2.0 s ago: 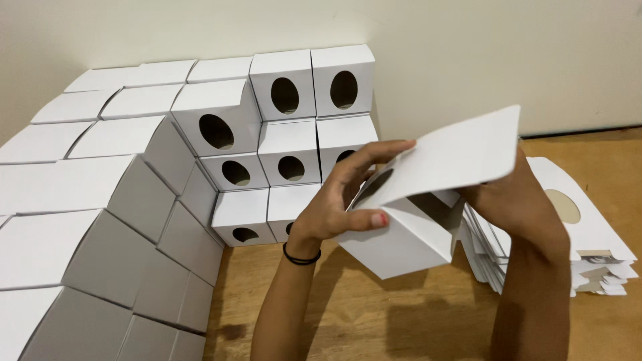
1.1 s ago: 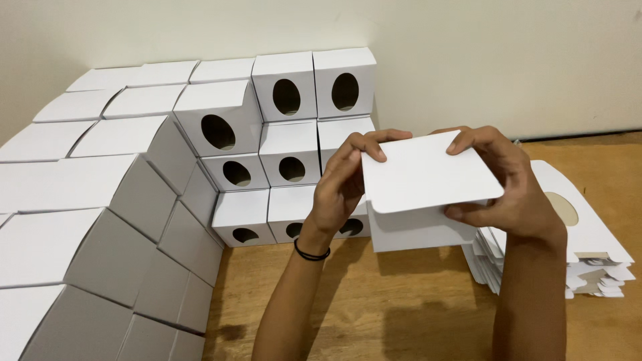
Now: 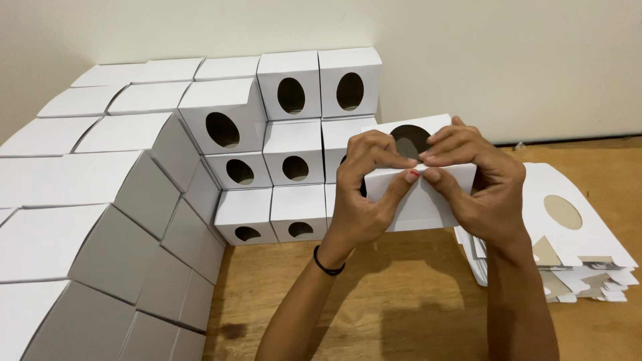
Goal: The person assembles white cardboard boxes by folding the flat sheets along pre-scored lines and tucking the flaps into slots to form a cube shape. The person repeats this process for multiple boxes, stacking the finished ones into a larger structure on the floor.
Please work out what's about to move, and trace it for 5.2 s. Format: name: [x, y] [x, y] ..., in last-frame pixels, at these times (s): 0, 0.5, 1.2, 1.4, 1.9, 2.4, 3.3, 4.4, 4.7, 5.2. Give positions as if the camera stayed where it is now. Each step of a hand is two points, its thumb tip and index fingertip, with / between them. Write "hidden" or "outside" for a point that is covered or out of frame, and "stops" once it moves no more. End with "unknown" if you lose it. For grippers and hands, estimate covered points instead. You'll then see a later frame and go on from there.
white cardboard box with oval window: [416, 175] [416, 183] [394, 179] [403, 160] [417, 175] [417, 181] [422, 203] [419, 214] [418, 207] [406, 201]
left hand: [416, 175]/[414, 172] [378, 160]/[386, 173] [358, 141]/[361, 150] [373, 156]/[353, 107] [412, 178]/[408, 163] [399, 166]/[400, 174] [394, 169]/[401, 130] [415, 177]/[418, 150] [393, 164]/[411, 165] [406, 174]/[404, 164]
right hand: [424, 173]/[431, 171] [467, 144]/[448, 159] [398, 223]/[388, 194] [410, 188]/[417, 166] [426, 172]/[433, 170] [428, 174]/[432, 172] [412, 203]/[411, 170] [424, 198]/[414, 180] [443, 191]/[432, 165] [435, 182]/[434, 175]

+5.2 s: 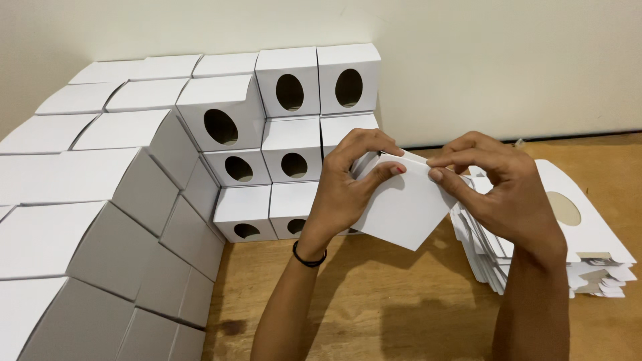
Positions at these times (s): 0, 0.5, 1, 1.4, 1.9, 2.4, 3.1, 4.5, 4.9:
white cardboard box with oval window: [404, 198] [400, 196] [423, 159] [414, 140] [400, 122] [299, 116] [259, 110] [313, 107] [313, 107]
white die-cut cardboard box blank: [564, 209] [564, 209] [564, 209] [564, 209] [564, 209] [564, 209] [564, 209] [564, 209] [549, 214]
left hand: [404, 170]/[402, 161] [379, 151]/[392, 156] [408, 166]/[369, 111] [402, 185]/[359, 109] [349, 140]/[341, 112] [297, 145]/[285, 117] [266, 140]/[254, 125] [452, 182]/[458, 179] [510, 238]/[506, 220]
right hand: [433, 178]/[432, 172] [450, 179]/[437, 179] [460, 142]/[462, 133] [482, 148]/[491, 98] [406, 164]/[471, 87] [343, 142]/[357, 110] [314, 133]/[313, 96] [468, 180]/[471, 173] [533, 233]/[552, 227]

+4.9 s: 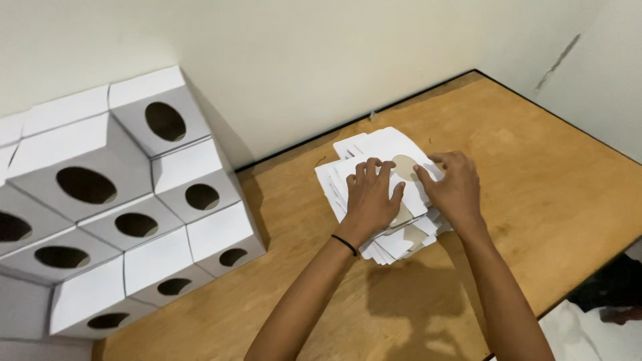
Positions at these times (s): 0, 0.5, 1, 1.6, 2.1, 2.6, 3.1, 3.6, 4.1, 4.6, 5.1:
white die-cut cardboard box blank: [399, 170] [387, 156] [298, 126] [144, 164] [251, 162] [204, 192] [245, 155] [238, 170] [231, 196] [230, 202] [260, 134]
left hand: [402, 190]/[395, 175] [394, 194]/[376, 169] [284, 160]/[269, 146] [267, 206]/[261, 147] [306, 226]/[196, 122] [229, 209]/[235, 177] [194, 179]/[211, 214] [192, 170]/[212, 192] [297, 173]/[254, 141] [257, 157]/[270, 137] [293, 180]/[268, 139]
right hand: [419, 177]/[430, 165] [415, 168]/[424, 166] [376, 118]/[365, 120] [257, 208]/[268, 109] [346, 247]/[318, 186] [323, 211]/[309, 159] [349, 111]/[356, 140] [350, 105]/[379, 136] [338, 149]/[306, 127] [342, 213]/[300, 161] [348, 99]/[359, 78]

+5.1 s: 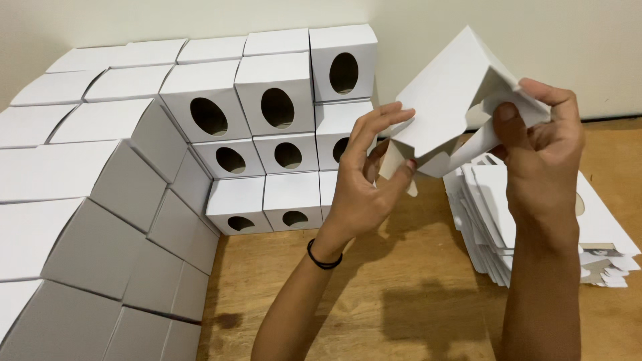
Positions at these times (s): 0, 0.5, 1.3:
white die-cut cardboard box blank: [461, 108] [480, 118] [430, 87]
left hand: [412, 167]/[411, 120] [429, 172]/[376, 129] [394, 149]/[362, 115]
right hand: [504, 111]/[523, 95] [492, 115]/[518, 108] [444, 142]/[442, 176]

